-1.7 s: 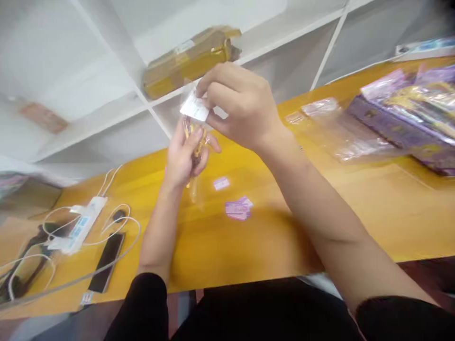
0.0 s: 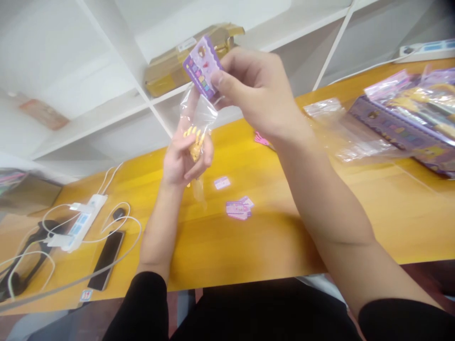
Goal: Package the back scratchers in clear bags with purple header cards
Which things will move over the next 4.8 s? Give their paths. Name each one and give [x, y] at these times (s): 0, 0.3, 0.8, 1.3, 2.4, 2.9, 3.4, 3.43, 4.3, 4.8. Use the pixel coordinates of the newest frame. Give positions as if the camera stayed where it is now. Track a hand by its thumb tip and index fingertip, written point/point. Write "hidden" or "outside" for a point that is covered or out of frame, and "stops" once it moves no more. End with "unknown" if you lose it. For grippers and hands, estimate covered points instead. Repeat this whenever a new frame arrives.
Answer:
purple header card: [203, 69] [207, 79] [205, 107] [204, 100] [204, 97] [203, 87] [206, 105] [206, 105] [206, 117] [206, 127]
clear bag with yellow back scratcher: [197, 144] [206, 156] [210, 162] stops
left hand: [198, 129]/[205, 87] [214, 149]/[220, 114] [212, 123]/[214, 119] [210, 122]/[210, 119] [208, 127]/[205, 117] [207, 127]/[204, 115] [207, 126]/[203, 116] [208, 126]/[203, 116] [212, 127]/[207, 116] [211, 127]/[206, 118]
right hand: [209, 80]/[214, 87] [213, 88]/[222, 98] [216, 111]/[221, 116] [218, 99]/[220, 106] [215, 99]/[224, 103] [212, 94]/[224, 95] [216, 107]/[225, 108] [217, 106]/[226, 109] [220, 109]/[211, 104] [214, 117]/[216, 120]

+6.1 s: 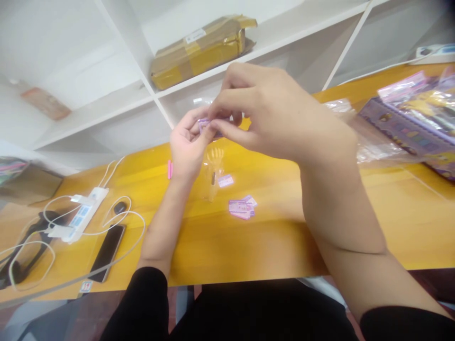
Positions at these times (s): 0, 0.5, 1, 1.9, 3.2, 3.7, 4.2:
purple header card: [210, 126] [213, 126] [208, 130] [212, 133] [218, 134] [223, 140] [218, 140]
clear bag with yellow back scratcher: [214, 162] [213, 161] [212, 164] [213, 165] [213, 170] [215, 179] [213, 175]
left hand: [217, 122]/[214, 110] [216, 122]/[211, 109] [225, 131]/[226, 128] [210, 119]/[220, 129] [223, 140]/[229, 132] [224, 147]/[233, 137] [219, 150]/[229, 137]
right hand: [217, 123]/[220, 125] [220, 105]/[218, 108] [217, 122]/[220, 129] [220, 126]/[223, 128] [235, 169]/[236, 154] unknown

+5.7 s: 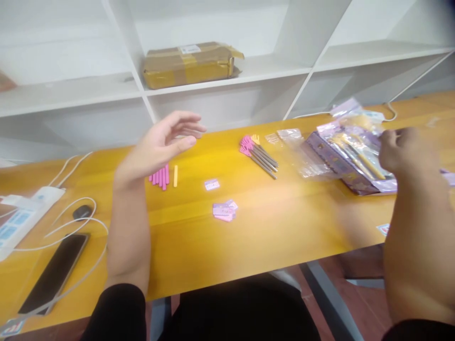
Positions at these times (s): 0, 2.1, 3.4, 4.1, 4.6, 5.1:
yellow back scratcher with metal shaft: [264, 151] [293, 125] hidden [323, 74] [323, 84] [321, 100]
yellow handle sleeve: [176, 176] [177, 166] [217, 126] [211, 131] [197, 131] [206, 142]
left hand: [198, 142]/[201, 122] [189, 161]/[184, 157] [210, 135]/[208, 128] [208, 139]/[211, 125] [198, 137]/[200, 129] [210, 147]/[207, 139]
right hand: [374, 135]/[382, 136] [274, 130]/[281, 130] [323, 32]/[306, 53] [316, 35]/[293, 71] [372, 4]/[353, 18] [326, 87]/[314, 81]

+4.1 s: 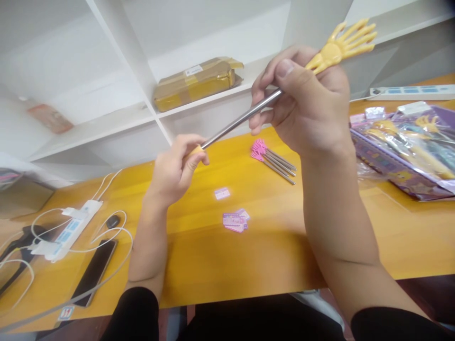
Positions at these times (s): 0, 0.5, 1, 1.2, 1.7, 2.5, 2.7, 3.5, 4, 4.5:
yellow back scratcher with metal shaft: [277, 96] [276, 105] [281, 118] [282, 118] [283, 121] [260, 118] [261, 119] [242, 130] [232, 137] [229, 138]
yellow handle sleeve: [196, 152] [187, 152] [196, 160] [196, 160] [197, 160] [172, 154] [174, 154] [185, 155] stops
left hand: [203, 155]/[203, 142] [196, 153]/[198, 146] [206, 162]/[204, 155] [208, 162]/[206, 156] [209, 161]/[207, 154] [190, 151]/[181, 149] [193, 151]/[184, 149] [202, 150]/[194, 151] [204, 151]/[199, 149] [205, 150]/[195, 150]
right hand: [276, 56]/[268, 86] [332, 14]/[324, 24] [316, 90]/[300, 87] [318, 89]/[300, 86] [314, 90]/[294, 91] [285, 101]/[276, 101] [290, 101]/[278, 102] [264, 113]/[251, 122] [251, 121]/[240, 131] [246, 121]/[236, 134]

